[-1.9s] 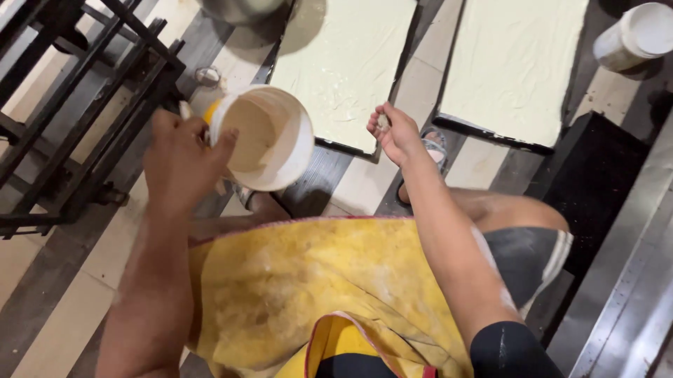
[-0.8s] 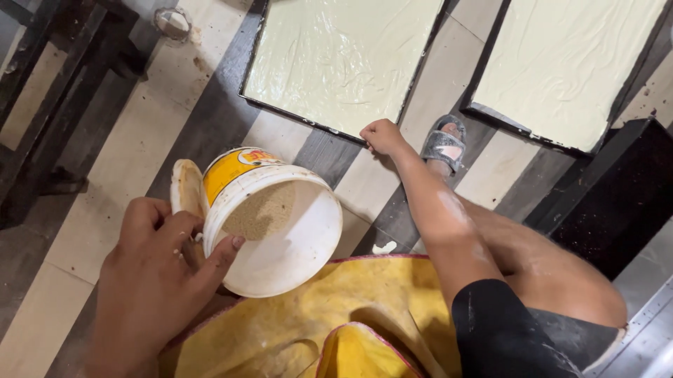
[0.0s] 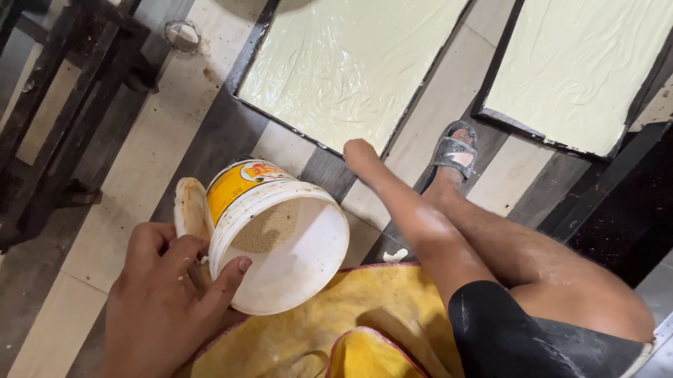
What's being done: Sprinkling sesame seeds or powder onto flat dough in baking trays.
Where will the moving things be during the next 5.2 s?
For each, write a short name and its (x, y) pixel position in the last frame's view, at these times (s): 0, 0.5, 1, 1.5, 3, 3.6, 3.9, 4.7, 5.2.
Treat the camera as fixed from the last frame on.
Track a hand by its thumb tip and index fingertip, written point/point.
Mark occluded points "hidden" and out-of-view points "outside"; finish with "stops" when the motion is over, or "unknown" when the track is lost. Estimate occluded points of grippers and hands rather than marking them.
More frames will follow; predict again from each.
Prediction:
white plastic tub with yellow label and lid: (276, 236) (272, 240) (258, 245) (245, 261) (275, 289) (273, 300) stops
black baking tray of pale dough: (352, 58) (355, 70) (358, 96) (376, 131) (359, 149) stops
left hand: (247, 263)/(206, 253) (237, 273)/(202, 258) (218, 269)/(180, 256) (200, 289)/(158, 283) (253, 333)/(226, 312) (250, 334)/(225, 309) (255, 329)/(228, 308) (252, 321)/(228, 294) (253, 328)/(227, 305)
right hand: (348, 156)/(349, 157) (345, 175)/(343, 178) (355, 212)/(353, 213) (388, 250)/(387, 249) outside (457, 25)/(452, 10) (500, 51)/(497, 38) (490, 92)/(486, 75) (435, 83)/(428, 69)

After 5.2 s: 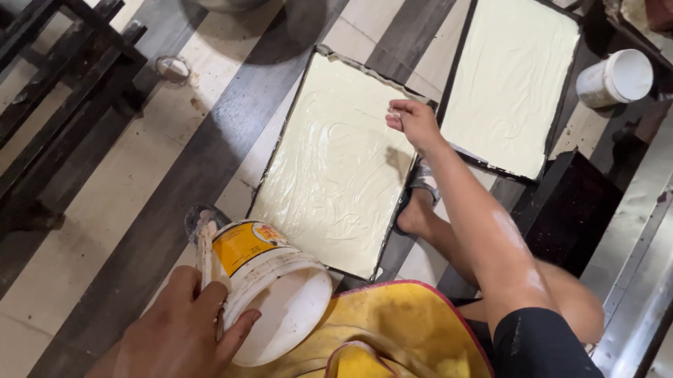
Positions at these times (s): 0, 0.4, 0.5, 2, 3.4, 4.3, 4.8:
white plastic tub with yellow label and lid: (272, 291) (266, 296) (264, 295) (182, 235) (254, 239) (195, 214) (212, 221)
left hand: (249, 321)/(221, 300) (245, 326)/(214, 306) (244, 327)/(213, 306) (136, 253)/(102, 262) (225, 242)/(193, 231) (168, 228)/(129, 223) (184, 235)/(142, 230)
right hand: (401, 110)/(394, 99) (363, 106)/(355, 97) (354, 106)/(346, 97) (281, 215)/(282, 210) (291, 202)/(281, 193) (326, 95)/(324, 91) (393, 101)/(388, 94)

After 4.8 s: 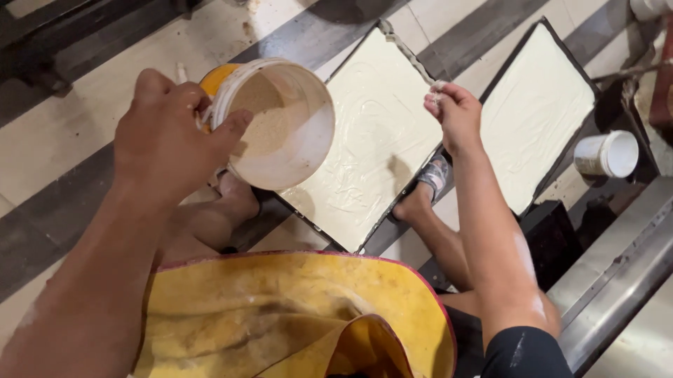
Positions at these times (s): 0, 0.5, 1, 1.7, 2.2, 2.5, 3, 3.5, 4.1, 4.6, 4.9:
white plastic tub with yellow label and lid: (271, 124) (285, 133) (286, 149) (280, 155) (284, 155) (291, 156) (290, 158) (291, 161) (298, 169) (331, 206) (333, 203)
left hand: (246, 123)/(201, 106) (259, 131)/(215, 120) (258, 148)/(218, 129) (250, 158)/(215, 140) (256, 159)/(219, 139) (264, 158)/(227, 139) (267, 161)/(226, 143) (268, 163)/(228, 144) (277, 171)/(242, 150) (318, 198)/(295, 176) (319, 196)/(290, 181)
right hand: (443, 92)/(440, 84) (462, 152)/(459, 145) (407, 209)/(400, 201) (374, 236)/(369, 236) (343, 210)/(340, 208) (356, 186)/(361, 187) (434, 137)/(442, 140) (430, 154)/(435, 149) (439, 164)/(439, 157) (312, 221)/(309, 214) (347, 213)/(338, 204)

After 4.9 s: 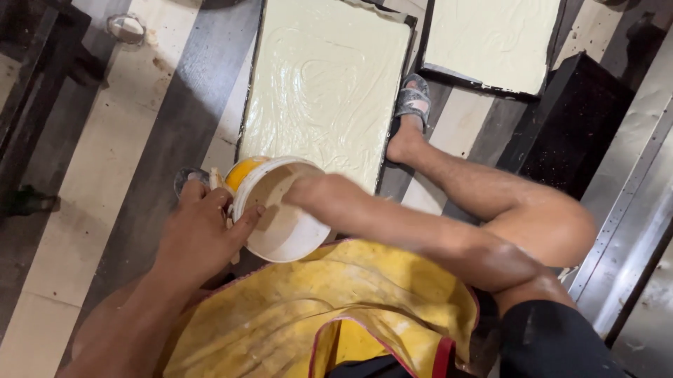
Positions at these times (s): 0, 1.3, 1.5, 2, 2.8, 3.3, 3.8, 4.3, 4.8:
white plastic tub with yellow label and lid: (280, 207) (266, 211) (244, 198) (238, 205) (240, 208) (241, 208) (235, 209) stops
left hand: (255, 210)/(229, 207) (246, 217)/(215, 210) (220, 211)/(186, 204) (211, 216)/(176, 208) (216, 224)/(179, 213) stops
right hand: (305, 206)/(292, 201) (435, 46)/(430, 48) (407, 68)/(402, 72) (358, 78)/(354, 77) (406, 97)/(405, 94) (386, 161)/(387, 163) (374, 176)/(370, 180) (365, 191)/(368, 195) (364, 197)/(364, 194)

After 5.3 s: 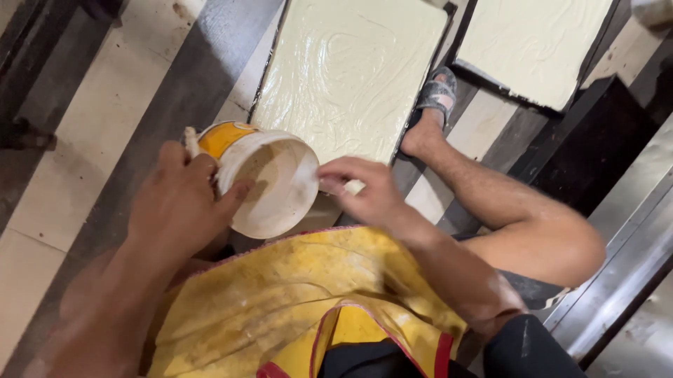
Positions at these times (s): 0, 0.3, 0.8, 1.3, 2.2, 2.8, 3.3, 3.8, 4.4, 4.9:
white plastic tub with yellow label and lid: (261, 180) (293, 187) (244, 156) (242, 160) (245, 161) (243, 162) (234, 164) (198, 165) (246, 145) (185, 138)
left hand: (247, 187)/(213, 172) (268, 187)/(234, 171) (231, 160)/(195, 152) (222, 160)/(193, 155) (225, 163)/(197, 158) (223, 166)/(192, 157) (207, 167)/(173, 158) (173, 170)/(133, 164) (219, 148)/(180, 131) (166, 149)/(116, 137)
right hand: (327, 180)/(321, 169) (287, 198)/(291, 197) outside outside outside outside (381, 12)/(379, 15) (335, 124)/(320, 118) (247, 158)/(246, 160) (294, 155)/(291, 147)

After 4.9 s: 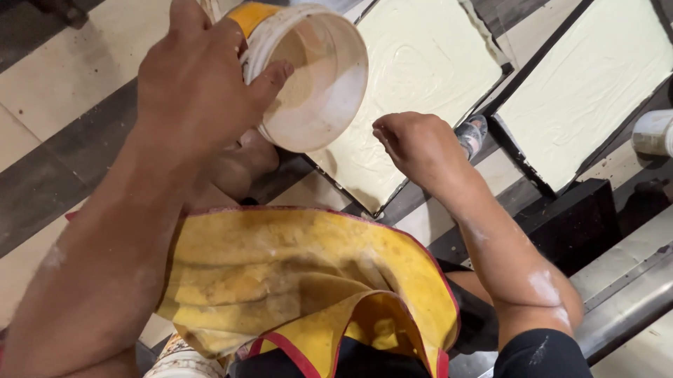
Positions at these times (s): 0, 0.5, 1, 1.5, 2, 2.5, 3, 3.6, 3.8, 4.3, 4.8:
white plastic tub with yellow label and lid: (301, 76) (304, 80) (291, 71) (291, 68) (287, 70) (298, 78) (308, 80) (329, 82) (373, 89) (398, 91) (363, 150)
left hand: (283, 77)/(236, 44) (281, 72)/(233, 43) (268, 60)/(219, 34) (269, 63)/(217, 34) (263, 65)/(211, 40) (271, 73)/(220, 44) (282, 71)/(227, 55) (310, 70)/(261, 57) (362, 74)/(323, 56) (381, 92)/(344, 93) (341, 155)/(302, 160)
right hand: (379, 135)/(375, 128) (374, 161)/(370, 155) (346, 117)/(343, 116) outside (396, 24)/(391, 28) (489, 59)/(478, 60) (491, 119)/(479, 108) (531, 17)/(529, 1) (406, 100)/(395, 84) (447, 102)/(441, 81) (455, 220)/(443, 197)

